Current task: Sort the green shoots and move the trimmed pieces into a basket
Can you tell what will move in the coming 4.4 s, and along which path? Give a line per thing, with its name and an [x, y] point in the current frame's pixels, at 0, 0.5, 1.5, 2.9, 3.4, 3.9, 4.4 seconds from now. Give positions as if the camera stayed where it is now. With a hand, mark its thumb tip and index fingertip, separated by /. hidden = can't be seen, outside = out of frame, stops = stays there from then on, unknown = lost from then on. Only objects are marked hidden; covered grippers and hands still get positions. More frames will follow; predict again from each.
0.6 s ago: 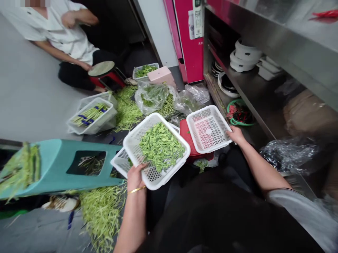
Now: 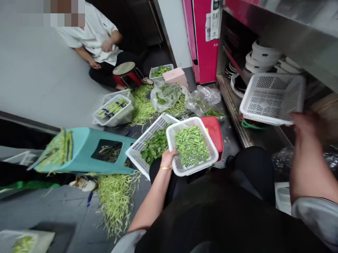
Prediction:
small white perforated basket: [272, 98] [247, 108] [206, 124] stops
white basket of green shoots: [192, 145] [184, 142] [169, 173] [172, 177] [181, 177] [201, 175] [199, 172]
bunch of trimmed green shoots: hidden hidden hidden [176, 185] [138, 179] [155, 164] [187, 171]
left hand: [179, 151]/[176, 150] [171, 150]/[168, 148] [137, 177]/[142, 171] [176, 188]/[176, 191] [137, 170]/[143, 170] [155, 159]/[157, 162] [190, 174]/[188, 175]

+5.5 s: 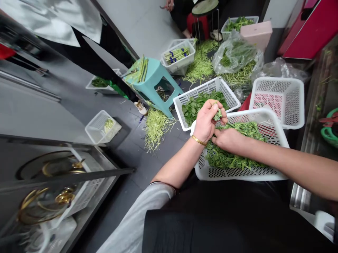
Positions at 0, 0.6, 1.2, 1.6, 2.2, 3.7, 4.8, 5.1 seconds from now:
bunch of trimmed green shoots: [218, 115] [217, 123] [227, 135] [232, 139] [230, 128] [224, 124] [212, 120] [217, 124]
left hand: [221, 98]/[218, 108] [225, 103]/[223, 112] [239, 140]/[227, 140] [246, 130]/[231, 136] [239, 126]/[229, 134] [236, 120]/[226, 126] [228, 112]/[220, 117] [229, 121]/[227, 121]
right hand: [223, 139]/[222, 143] [227, 139]/[226, 143] [230, 141]/[233, 140] [232, 132]/[233, 139] [227, 120]/[241, 129] [231, 122]/[236, 127] [237, 139]/[240, 141] [234, 139]/[235, 141]

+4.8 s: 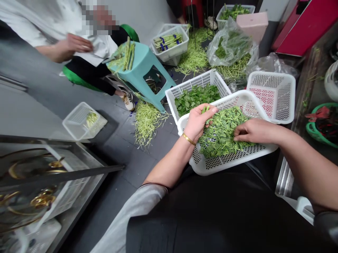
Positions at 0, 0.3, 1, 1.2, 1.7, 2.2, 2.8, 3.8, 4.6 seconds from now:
bunch of trimmed green shoots: [207, 115] [212, 119] [218, 126] [219, 124] [204, 118] [224, 125] [222, 125] [215, 117] [211, 120]
left hand: [223, 106]/[215, 111] [224, 116]/[222, 116] [232, 116]/[229, 129] [237, 124]/[227, 127] [221, 113]/[208, 116] [243, 132]/[229, 129] [239, 133]/[225, 130] [231, 117]/[220, 117] [228, 116]/[217, 118]
right hand: [231, 134]/[234, 136] [228, 134]/[229, 136] [230, 122]/[231, 126] [229, 124]/[234, 128] [244, 135]/[243, 136] [233, 133]/[238, 135] [228, 123]/[236, 128] [226, 134]/[230, 137] [240, 134]/[241, 134]

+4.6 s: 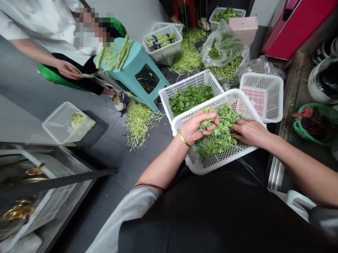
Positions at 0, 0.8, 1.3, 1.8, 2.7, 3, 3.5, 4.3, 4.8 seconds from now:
bunch of trimmed green shoots: [206, 119] [214, 118] [215, 121] [204, 120] [218, 123] [211, 128] [199, 112] [208, 132] [203, 128]
left hand: [224, 115]/[213, 117] [234, 122]/[221, 116] [225, 116]/[221, 119] [221, 99]/[207, 115] [236, 132]/[226, 131] [223, 130]/[216, 131] [214, 106]/[205, 111] [228, 138]/[217, 137] [220, 136]/[209, 133]
right hand: [235, 133]/[236, 133] [225, 127]/[227, 130] [224, 105]/[229, 118] [247, 136]/[245, 140] [226, 125]/[232, 129] [242, 115]/[239, 121] [234, 155]/[235, 151] [220, 138]/[225, 138] [233, 145]/[232, 143]

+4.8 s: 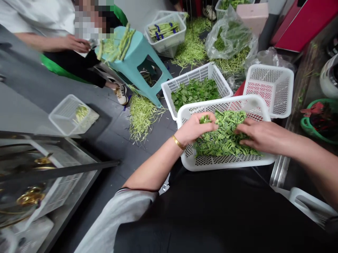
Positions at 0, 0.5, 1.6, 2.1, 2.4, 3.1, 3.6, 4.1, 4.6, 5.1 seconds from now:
bunch of trimmed green shoots: [206, 122] [215, 124] [214, 127] [242, 87] [270, 90] stops
small bunch of green shoots: hidden hidden hidden hidden hidden hidden [211, 99] [219, 111] [215, 109] [205, 111]
left hand: [224, 129]/[213, 126] [233, 135]/[221, 127] [238, 144]/[226, 136] [264, 82]/[253, 84] [301, 49]/[285, 52] [221, 106]/[220, 110] [218, 103]/[214, 103] [227, 99]/[225, 108] [214, 90]/[222, 102] [216, 102]/[215, 102]
right hand: [237, 140]/[236, 138] [228, 121]/[227, 125] [228, 125]/[231, 129] [224, 155]/[225, 158] [224, 153]/[224, 156] [222, 123]/[226, 122] [231, 118]/[231, 119] [223, 108]/[230, 112] [229, 108]/[235, 111] [232, 120]/[233, 121]

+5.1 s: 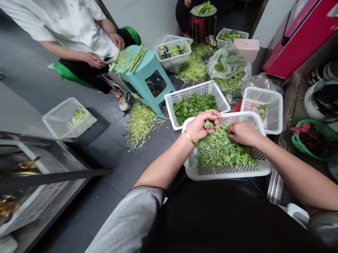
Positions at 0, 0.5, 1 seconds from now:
left hand: [220, 117]/[218, 117] [224, 115]/[215, 117] [228, 112]/[220, 118]
right hand: [231, 133]/[232, 134] [231, 125]/[236, 127] [233, 133]/[235, 132]

